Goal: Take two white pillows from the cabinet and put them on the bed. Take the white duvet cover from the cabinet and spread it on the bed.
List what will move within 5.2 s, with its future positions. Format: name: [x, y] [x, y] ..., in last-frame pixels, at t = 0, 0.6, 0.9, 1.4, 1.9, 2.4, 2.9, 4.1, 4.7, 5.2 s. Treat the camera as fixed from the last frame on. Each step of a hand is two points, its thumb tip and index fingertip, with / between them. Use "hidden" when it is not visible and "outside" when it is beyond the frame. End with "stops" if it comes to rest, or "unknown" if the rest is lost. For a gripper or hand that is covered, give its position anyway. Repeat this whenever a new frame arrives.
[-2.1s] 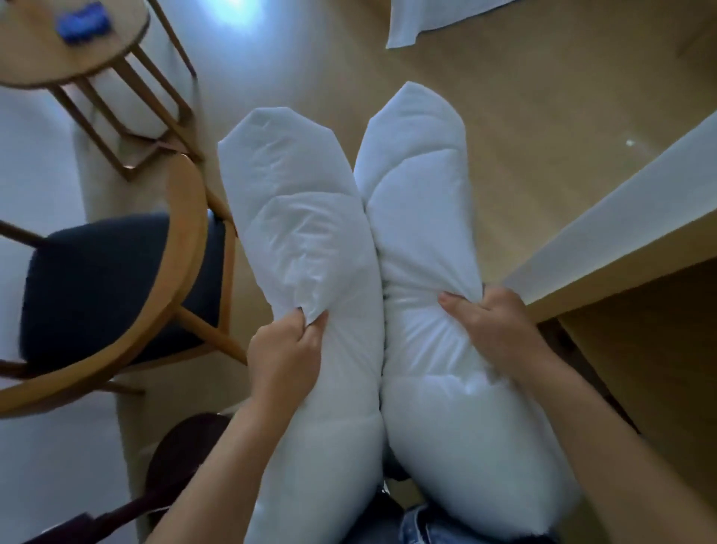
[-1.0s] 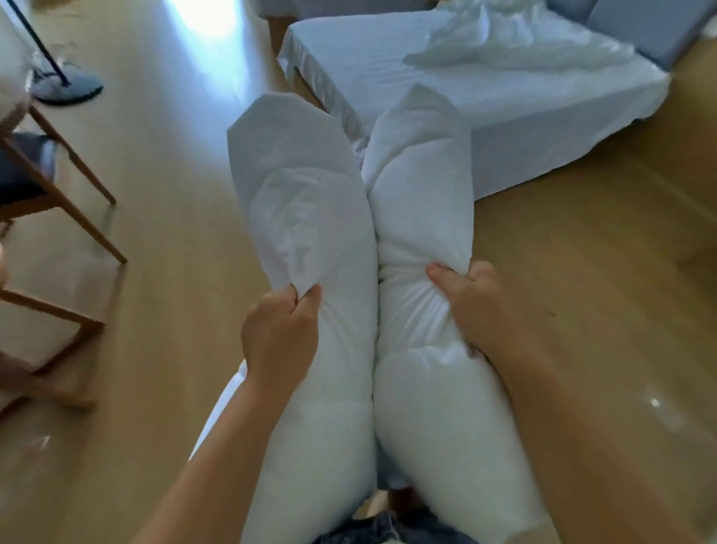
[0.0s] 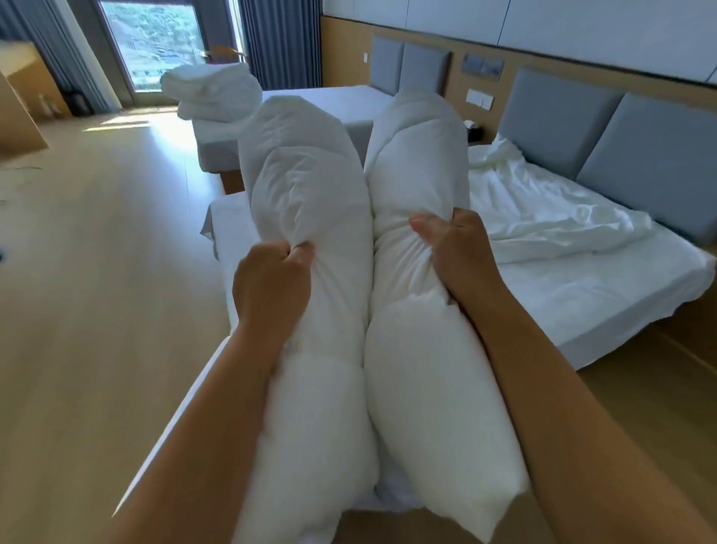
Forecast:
white quilted duvet: [367, 297] [338, 297] [323, 307] [323, 308] [321, 314] [290, 331] [282, 347] [308, 322] stops
white duvet cover: [549, 213] [549, 213] [549, 213] [549, 213] [549, 213] [549, 213] [435, 215] [546, 197] [605, 194] [587, 208]
left hand: [302, 242]/[289, 281] [360, 248]/[333, 246] [353, 258]/[329, 254] [441, 218]/[418, 214] [459, 235]/[433, 221] [400, 210]/[386, 203] [395, 249]/[378, 237] [546, 233]/[536, 249] [592, 252]/[560, 259] [586, 252]/[574, 248]
right hand: [409, 213]/[410, 230] [383, 252]/[388, 236] [365, 256]/[367, 242] [454, 210]/[450, 209] [452, 220]/[446, 220] [379, 234]/[362, 226] [416, 254]/[411, 244] [598, 248]/[614, 244] [615, 252]/[615, 258] [569, 238]/[563, 243]

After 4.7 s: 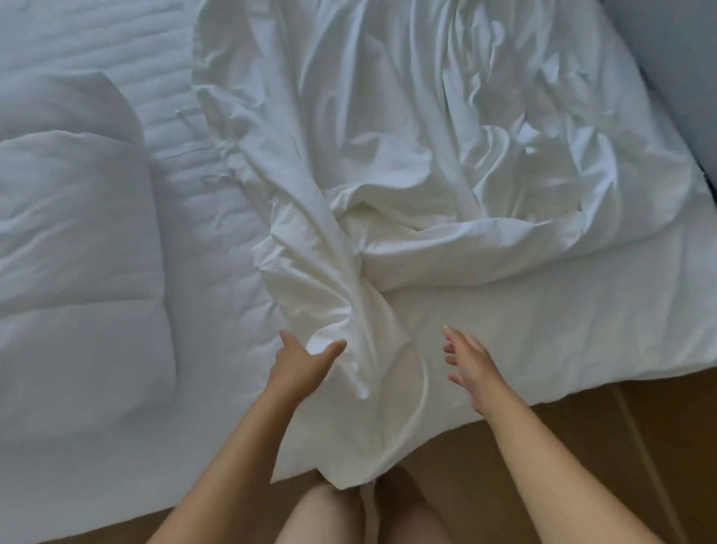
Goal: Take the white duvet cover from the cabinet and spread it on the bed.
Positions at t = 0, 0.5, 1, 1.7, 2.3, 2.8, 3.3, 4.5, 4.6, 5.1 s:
white quilted duvet: [76, 252] [76, 252] [76, 252] [76, 252] [76, 252] outside [206, 197] [147, 206] stops
white duvet cover: [426, 179] [420, 188] [670, 181] [550, 178] stops
left hand: [344, 340]/[287, 327] [371, 313]/[359, 290] [619, 306]/[577, 291] [397, 363]/[377, 351] outside [66, 305]/[58, 305] [396, 261]/[394, 248] outside outside outside
right hand: [442, 327]/[441, 336] [392, 239]/[394, 239] outside [441, 309]/[432, 289] outside outside/[22, 181] [372, 198]/[399, 163] outside outside outside

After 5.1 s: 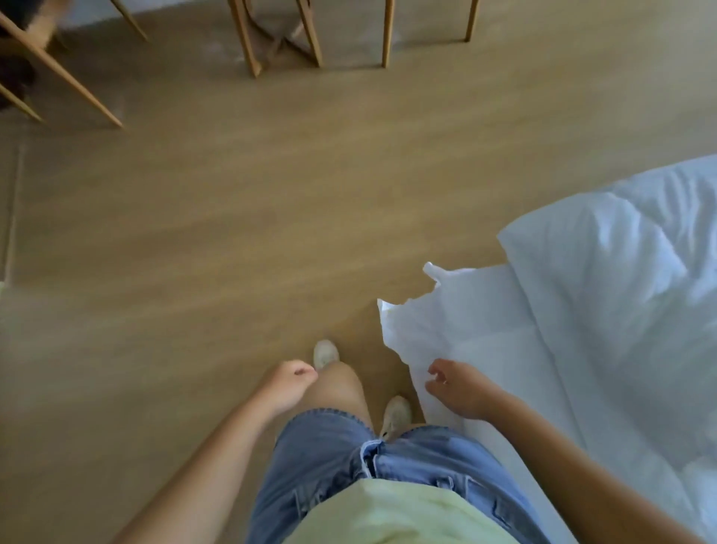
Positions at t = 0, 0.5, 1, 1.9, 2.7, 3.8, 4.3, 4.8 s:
white quilted duvet: [633, 303] [633, 303] [633, 303] outside outside outside outside outside
left hand: [314, 374]/[319, 380] [356, 150]/[359, 148] [619, 104]/[621, 109] outside outside outside outside outside
right hand: [426, 379]/[428, 370] [463, 222]/[468, 230] [655, 184]/[669, 197] outside [708, 74]/[690, 88] outside outside outside

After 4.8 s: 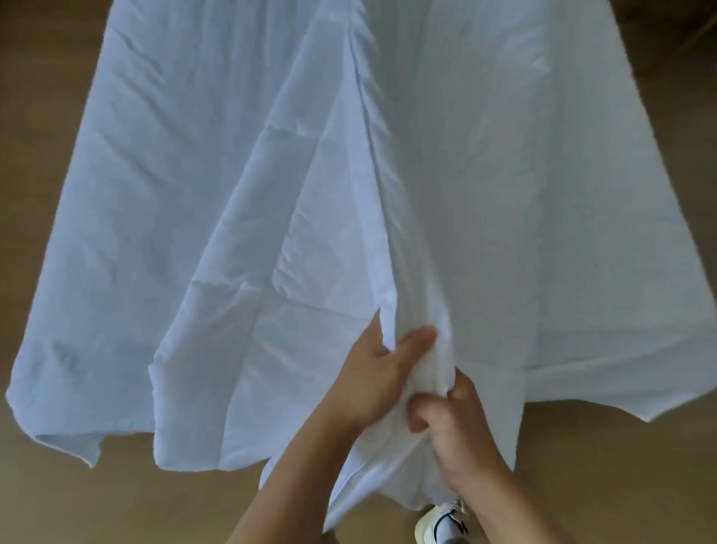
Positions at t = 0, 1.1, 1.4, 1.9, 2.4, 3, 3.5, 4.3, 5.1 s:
white quilted duvet: [370, 258] [427, 246] [427, 246] [412, 256] [256, 263] [140, 213] [136, 87] [166, 8] outside
left hand: [433, 328]/[429, 315] [570, 332]/[553, 287] [457, 307]/[453, 251] [215, 260]/[209, 266] [15, 276]/outside outside [14, 10]/[30, 8] outside outside
right hand: [416, 425]/[406, 408] [637, 372]/[625, 359] [486, 328]/[485, 313] [260, 375]/[278, 384] [73, 328]/[100, 323] outside/[74, 153] outside outside outside

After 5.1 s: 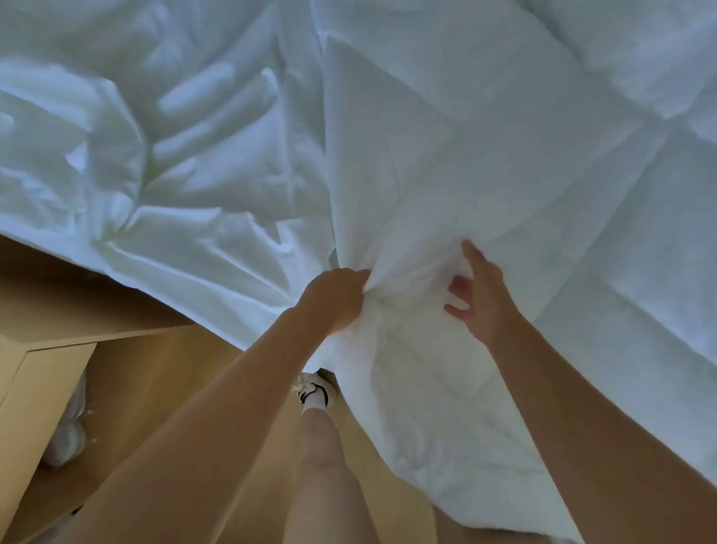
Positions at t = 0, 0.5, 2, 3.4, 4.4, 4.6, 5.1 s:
white quilted duvet: [527, 213] [346, 161] outside [352, 37] stops
white duvet cover: [157, 157] [157, 157] [157, 157] outside outside outside outside
left hand: [354, 287]/[363, 282] [211, 158]/[201, 159] [616, 377]/[645, 392] [80, 196]/[69, 187] outside outside outside
right hand: [453, 241]/[466, 251] [144, 307]/[148, 307] outside [204, 188]/[244, 197] outside outside outside

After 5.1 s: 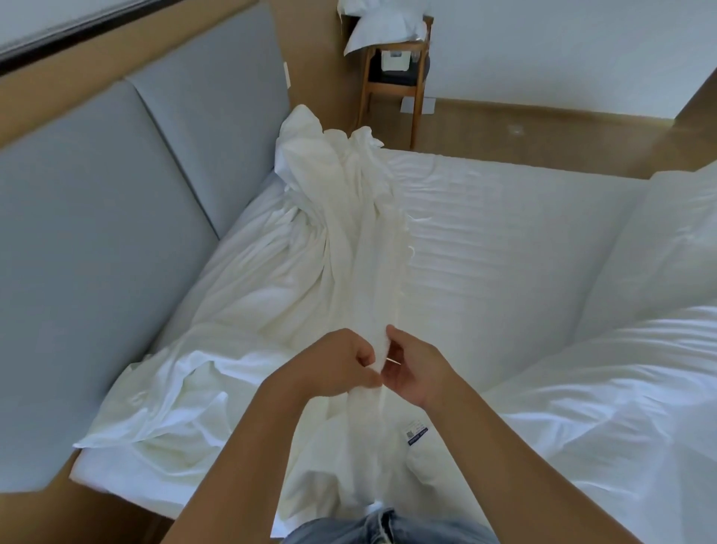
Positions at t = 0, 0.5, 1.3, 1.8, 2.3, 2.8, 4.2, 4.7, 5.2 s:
white duvet cover: [291, 314] [297, 304] [308, 307] [329, 308] [351, 316] [363, 322] [382, 310] [369, 324] [335, 366]
left hand: [377, 379]/[354, 373] [384, 304]/[380, 323] [388, 319]/[396, 324] [400, 343]/[388, 352] [451, 335]/[457, 342] [449, 374]/[454, 390] [466, 324]/[474, 332] [425, 393]/[394, 399] [395, 429]/[397, 433]
right hand: [378, 333]/[371, 340] [375, 325]/[377, 334] [431, 349]/[436, 337] [430, 325]/[416, 336] [444, 382]/[427, 379] [462, 358]/[442, 381] [455, 356]/[442, 364] [475, 386]/[468, 389] [439, 405]/[425, 410]

